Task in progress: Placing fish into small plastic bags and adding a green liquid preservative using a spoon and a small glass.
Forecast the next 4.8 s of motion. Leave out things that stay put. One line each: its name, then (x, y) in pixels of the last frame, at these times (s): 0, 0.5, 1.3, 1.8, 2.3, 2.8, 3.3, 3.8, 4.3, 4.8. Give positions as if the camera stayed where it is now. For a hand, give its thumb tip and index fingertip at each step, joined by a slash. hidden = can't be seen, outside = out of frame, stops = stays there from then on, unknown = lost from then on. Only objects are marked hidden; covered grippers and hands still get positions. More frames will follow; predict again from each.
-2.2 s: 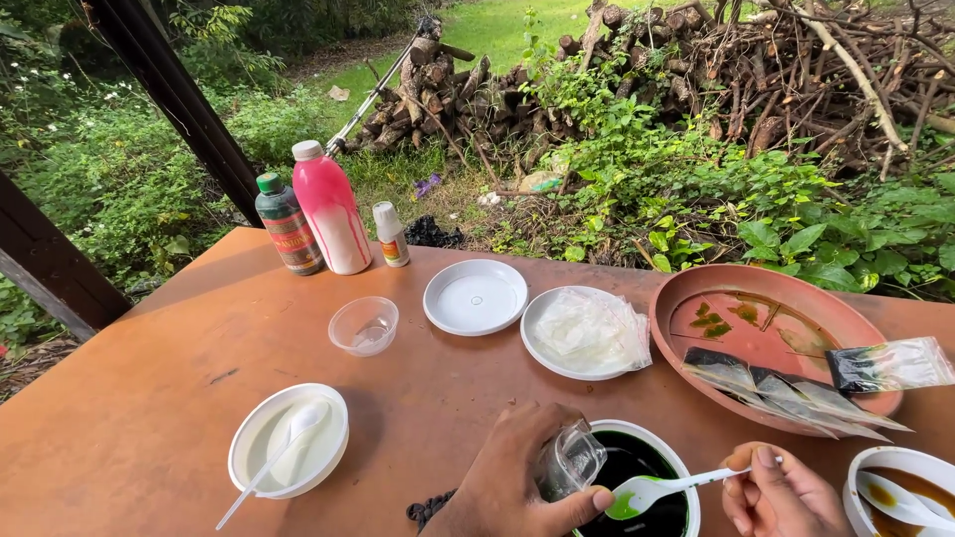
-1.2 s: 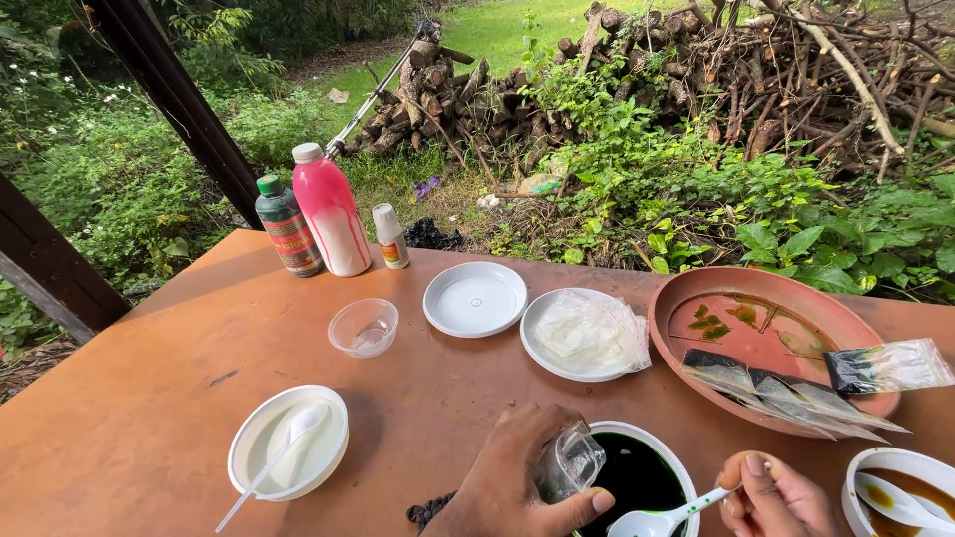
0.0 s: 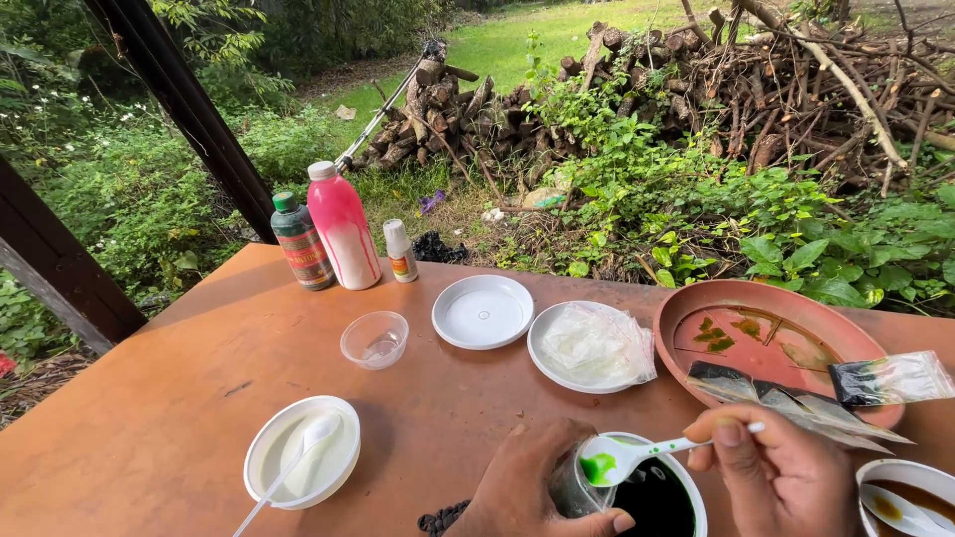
white plastic spoon with green stains: (649, 450) (700, 438) (670, 511) (678, 533) (695, 473) (637, 462) (701, 449) (680, 473) (677, 496) (678, 513)
small clear plastic bag: (579, 482) (584, 474) (574, 466) (575, 465) (580, 473) (582, 484) (562, 448) (554, 446) (567, 459) (569, 458)
left hand: (626, 515)/(601, 450) (624, 501)/(595, 449) (613, 486)/(581, 455) (615, 488)/(586, 454) (622, 497)/(599, 452) (628, 511)/(608, 439) (594, 471)/(581, 424) (594, 467)/(564, 438) (607, 486)/(583, 435) (610, 486)/(583, 438)
right hand: (724, 420)/(696, 436) (828, 412)/(784, 422) (760, 464)/(727, 487) (754, 467)/(725, 496) (798, 424)/(761, 450) (701, 448)/(669, 457) (808, 414)/(777, 433) (764, 450)/(732, 459) (763, 459)/(733, 472) (754, 461)/(728, 486)

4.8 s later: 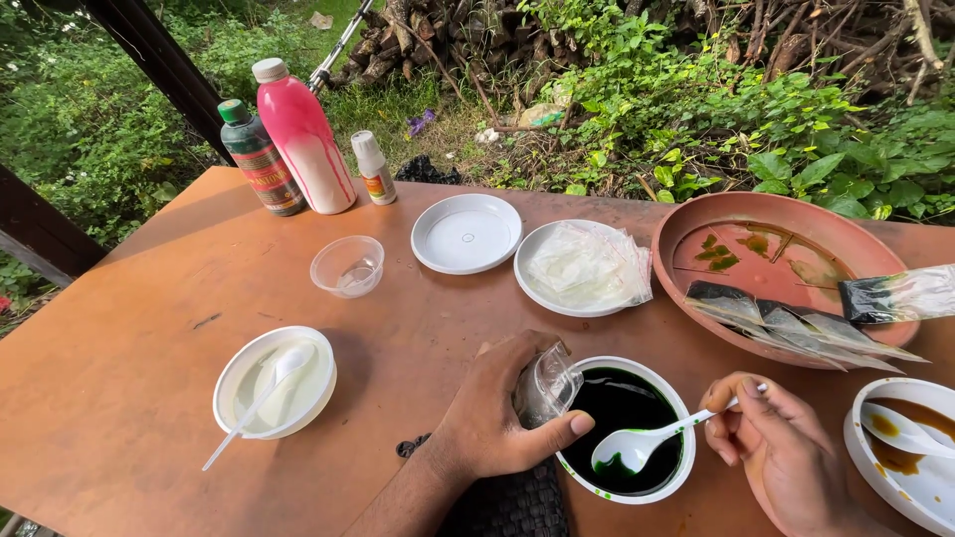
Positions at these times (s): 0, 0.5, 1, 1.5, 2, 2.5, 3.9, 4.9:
white plastic spoon with green stains: (661, 434) (665, 444) (663, 408) (649, 374) (686, 347) (656, 415) (670, 404) (611, 396)
left hand: (588, 417)/(563, 365) (588, 416)/(565, 365) (593, 424)/(565, 378) (601, 439)/(587, 371) (591, 429)/(564, 381) (587, 421)/(563, 376) (591, 426)/(567, 379) (602, 438)/(572, 374)
right hand: (746, 383)/(716, 408) (740, 383)/(715, 412) (755, 364)/(721, 387) (767, 345)/(712, 363) (832, 324)/(775, 331) (748, 377)/(704, 397) (763, 350)/(721, 381) (691, 400)/(641, 401)

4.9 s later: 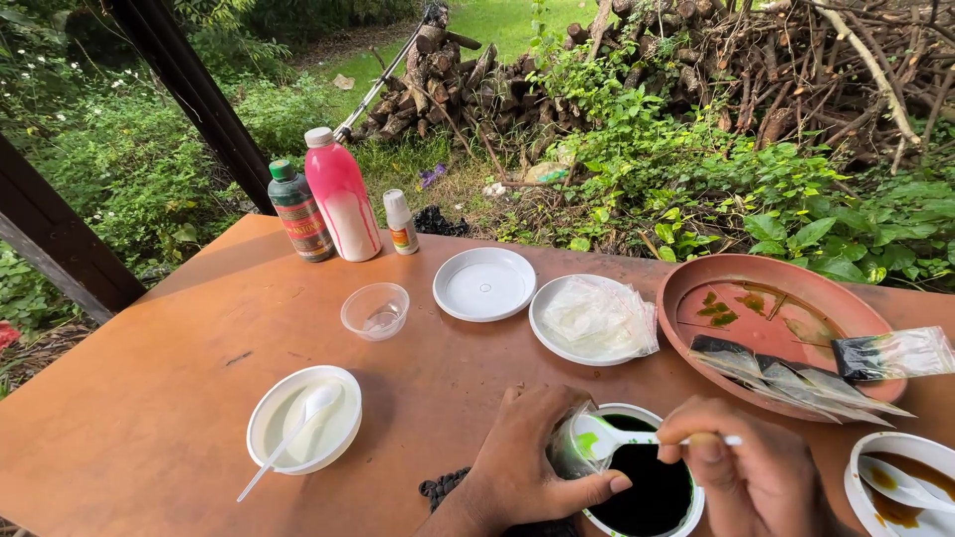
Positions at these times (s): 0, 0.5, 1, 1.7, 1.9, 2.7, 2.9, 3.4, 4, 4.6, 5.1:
white plastic spoon with green stains: (633, 437) (678, 441) (675, 470) (674, 488) (677, 491) (675, 480) (687, 445) (649, 419) (688, 405) (664, 458) (667, 473)
small clear plastic bag: (576, 447) (575, 437) (575, 433) (574, 431) (574, 433) (573, 435) (576, 437) (573, 450) (576, 441) (573, 432) (572, 427)
left hand: (624, 478)/(593, 419) (616, 469)/(586, 413) (614, 462)/(583, 414) (614, 464)/(582, 418) (614, 463)/(582, 418) (613, 463)/(583, 418) (618, 468)/(586, 422) (624, 477)/(599, 422) (615, 466)/(589, 425) (611, 453)/(580, 416) (612, 450)/(577, 417)
right hand: (706, 441)/(660, 444) (777, 417)/(733, 429) (756, 423)/(719, 449) (752, 430)/(720, 458) (751, 430)/(722, 460) (752, 419)/(719, 451) (785, 397)/(742, 425) (732, 385)/(689, 405) (790, 375)/(750, 390) (746, 428)/(711, 440) (742, 428)/(710, 453)

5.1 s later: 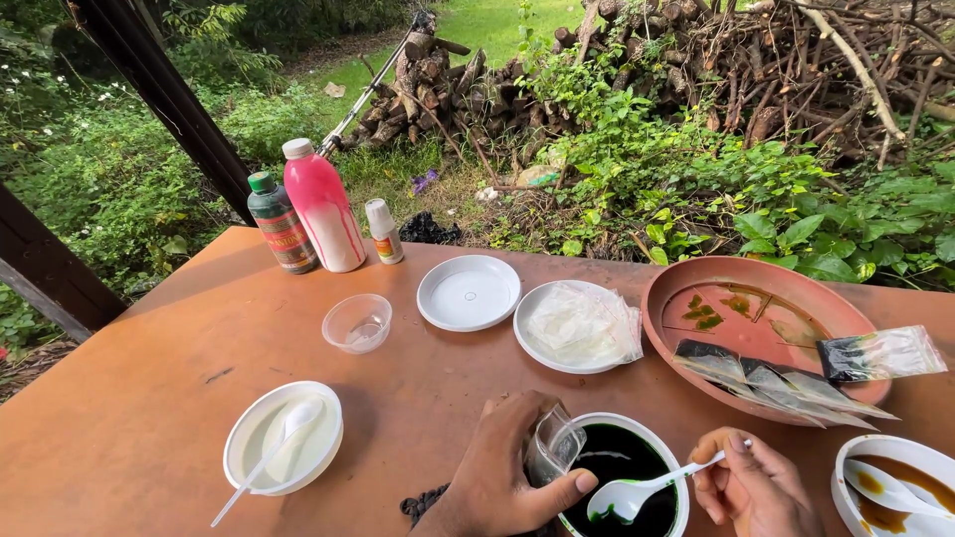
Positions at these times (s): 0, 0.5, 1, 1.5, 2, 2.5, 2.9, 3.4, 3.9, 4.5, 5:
white plastic spoon with green stains: (657, 485) (663, 499) (671, 471) (645, 419) (625, 437) (670, 460) (660, 469) (656, 469) (658, 478) (658, 486) (661, 501)
left hand: (592, 471)/(559, 435) (590, 471)/(561, 432) (595, 479)/(564, 445) (597, 490)/(572, 433) (602, 496)/(580, 432) (598, 484)/(571, 428) (593, 482)/(562, 434) (590, 483)/(560, 435) stops
right hand: (731, 437)/(699, 463) (729, 438)/(702, 469) (756, 415)/(723, 446) (744, 368)/(702, 398) (699, 420)/(663, 427) (759, 433)/(721, 447) (740, 435)/(705, 455) (731, 438)/(701, 456) (741, 442)/(705, 462) (742, 445)/(711, 467) (736, 449)/(709, 471)

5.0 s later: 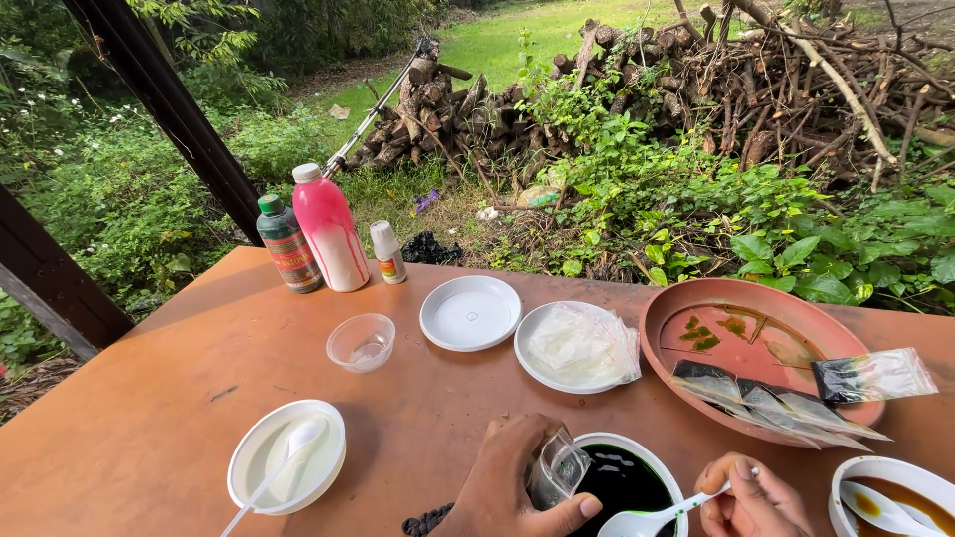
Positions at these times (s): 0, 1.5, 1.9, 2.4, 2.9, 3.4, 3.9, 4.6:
white plastic spoon with green stains: (662, 518) (660, 432) (600, 460) (683, 434) (661, 477) (656, 484) (651, 489) (658, 507)
left hand: (595, 499)/(564, 455) (602, 495)/(566, 457) (604, 510)/(574, 452) (592, 492)/(563, 454) (587, 484)/(561, 446) stops
right hand: (735, 465)/(710, 488) (760, 383)/(720, 408) (647, 445)/(627, 450) (782, 408)/(739, 422) (741, 441)/(707, 457) (733, 444)/(697, 469) (727, 445)/(695, 471) (724, 450)/(693, 482)

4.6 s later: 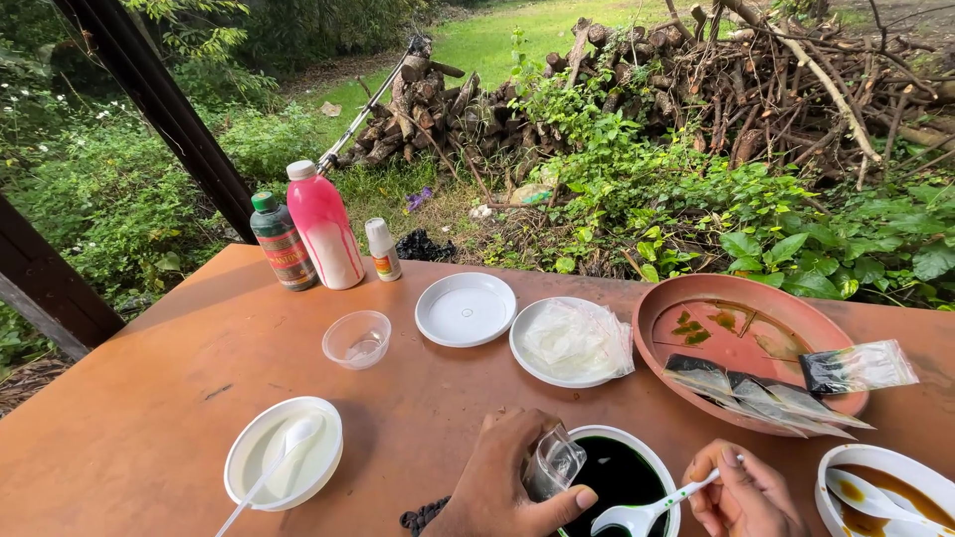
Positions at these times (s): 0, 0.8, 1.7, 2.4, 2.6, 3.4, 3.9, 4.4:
white plastic spoon with green stains: (657, 509) (653, 495) (650, 484) (650, 480) (652, 475) (654, 454) (653, 469) (684, 434)
small clear plastic bag: (554, 465) (551, 462) (549, 460) (550, 464) (551, 466) (555, 471) (570, 489) (565, 480)
left hand: (591, 487)/(563, 452) (590, 485)/(562, 452) (588, 484)/(561, 447) (592, 485)/(567, 450) (590, 487)/(569, 452) (600, 505)/(570, 459) (612, 530)/(576, 454) (607, 514)/(566, 467)
right hand: (722, 452)/(692, 483) (725, 443)/(696, 475) (728, 438)/(700, 466) (729, 434)/(697, 463) (733, 432)/(701, 458) (760, 416)/(717, 440) (745, 453)/(709, 465) (805, 412)/(757, 424)

